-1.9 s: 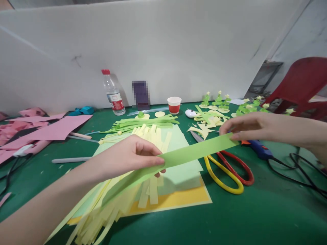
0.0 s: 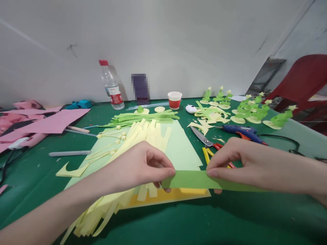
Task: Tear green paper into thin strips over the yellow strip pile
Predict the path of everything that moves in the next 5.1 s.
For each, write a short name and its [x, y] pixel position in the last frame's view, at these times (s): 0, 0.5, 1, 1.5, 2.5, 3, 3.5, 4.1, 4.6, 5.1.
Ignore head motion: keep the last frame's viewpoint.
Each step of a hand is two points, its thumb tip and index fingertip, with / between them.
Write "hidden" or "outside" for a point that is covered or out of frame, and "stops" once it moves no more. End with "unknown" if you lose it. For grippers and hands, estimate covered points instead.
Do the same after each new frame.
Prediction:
long green paper strip: [215, 180] [222, 182] [216, 185] [195, 167] [210, 176] [199, 161] [191, 174] [205, 160] [186, 185] [191, 182]
left hand: [176, 175]/[177, 189] [182, 161]/[185, 163] [180, 179]/[186, 186] [169, 158]/[170, 163] [179, 171]/[183, 177] [154, 133]/[157, 144] [179, 171]/[176, 190] [154, 141]/[151, 159] [179, 180]/[173, 191] [171, 171]/[163, 187]
right hand: [210, 176]/[225, 201] [205, 175]/[215, 195] [198, 183]/[207, 205] [200, 168]/[211, 185] [191, 171]/[187, 184] [196, 157]/[193, 168] [190, 169]/[189, 177] [201, 154]/[211, 164] [181, 178]/[182, 188] [179, 176]/[183, 188]

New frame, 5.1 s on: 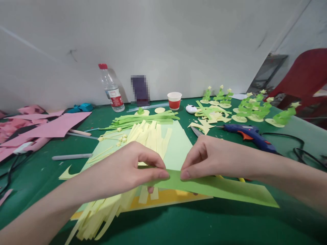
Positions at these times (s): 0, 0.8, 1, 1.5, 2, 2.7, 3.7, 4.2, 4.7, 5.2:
long green paper strip: [192, 184] [188, 168] [186, 169] [159, 181] [180, 172] [165, 179] [149, 187] [154, 179] [154, 180] [154, 189]
left hand: [171, 173]/[163, 190] [147, 161]/[142, 172] [151, 164]/[146, 171] [189, 180]/[193, 191] [171, 168]/[174, 179] [174, 176]/[179, 188] [171, 178]/[167, 186] [174, 176]/[177, 191] [174, 179]/[172, 191] [173, 179]/[169, 188]
right hand: [179, 179]/[183, 191] [219, 174]/[227, 182] [220, 176]/[228, 183] [195, 183]/[194, 198] [201, 173]/[207, 180] [182, 175]/[185, 183] [217, 179]/[227, 190] [183, 177]/[185, 187] [183, 182]/[183, 189] [212, 181]/[219, 190]

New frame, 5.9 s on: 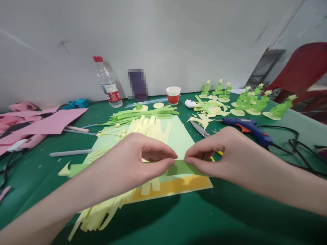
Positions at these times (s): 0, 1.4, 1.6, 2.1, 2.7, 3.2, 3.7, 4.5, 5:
long green paper strip: [173, 169] [173, 168] [175, 169] [186, 162] [182, 164] [166, 164] [178, 154] [201, 146] [167, 163]
left hand: [174, 162]/[181, 169] [175, 162]/[177, 169] [176, 164]/[177, 172] [168, 159]/[167, 165] [169, 160]/[171, 163] [175, 163]/[180, 169] [164, 150]/[164, 158] unknown
right hand: [191, 160]/[191, 175] [195, 162]/[198, 179] [195, 163]/[199, 179] [213, 156]/[216, 167] [195, 165]/[203, 183] [181, 167]/[203, 178] [191, 156]/[213, 165] [209, 151]/[243, 156] [184, 162]/[204, 180]

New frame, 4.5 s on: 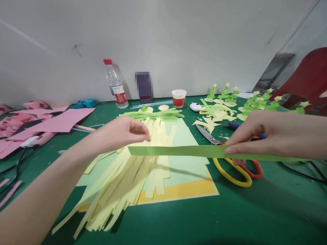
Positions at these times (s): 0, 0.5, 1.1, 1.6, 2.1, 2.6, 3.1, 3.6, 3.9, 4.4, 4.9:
long green paper strip: [209, 151] [175, 167] [205, 140] [202, 147] [186, 161] [186, 155] [161, 117] [191, 141] [192, 139] [188, 141] [183, 115]
right hand: [218, 157]/[255, 165] [192, 167]/[213, 187] [219, 143]/[249, 158] [214, 150]/[220, 161] [188, 155]/[187, 163] [205, 153]/[212, 160] [236, 124]/[244, 137] [189, 141]/[188, 145] [192, 141]/[187, 140] [209, 114]/[215, 118] [220, 115]/[230, 113]

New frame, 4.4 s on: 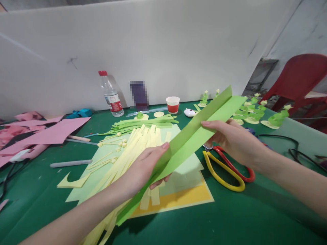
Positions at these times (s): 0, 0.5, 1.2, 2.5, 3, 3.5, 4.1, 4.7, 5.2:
long green paper strip: [179, 150] [173, 124] [173, 158] [143, 122] [147, 128] [154, 144] [158, 143] [160, 144] [134, 119]
scissors with red and yellow handles: [212, 150] [212, 150] [213, 148] hidden [207, 172] [208, 176] [210, 182] [210, 162] [210, 151]
left hand: [174, 143]/[172, 172] [173, 148]/[180, 136] [185, 167]/[188, 163] [139, 120]/[142, 110] [148, 126]/[150, 119] [177, 149]/[172, 147] [179, 156]/[176, 153] [179, 155]/[176, 149] [143, 120]/[136, 126]
right hand: [197, 122]/[204, 125] [207, 124]/[215, 121] [230, 173]/[217, 154] unknown

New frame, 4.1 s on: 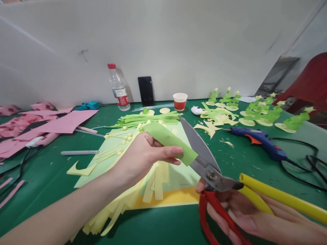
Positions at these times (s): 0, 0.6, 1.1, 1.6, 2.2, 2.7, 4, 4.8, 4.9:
long green paper strip: [166, 137] [168, 138] [143, 111] [158, 127] [180, 104] hidden [199, 174] [192, 178] [188, 175]
scissors with red and yellow handles: [218, 181] [218, 161] [219, 150] [209, 150] [213, 149] stops
left hand: [189, 152]/[185, 148] [189, 151]/[185, 145] [152, 113]/[145, 118] [176, 132]/[172, 132] [179, 138]/[175, 148] [179, 135]/[181, 116] outside/[218, 232] [166, 134]/[167, 156] [166, 133]/[165, 153]

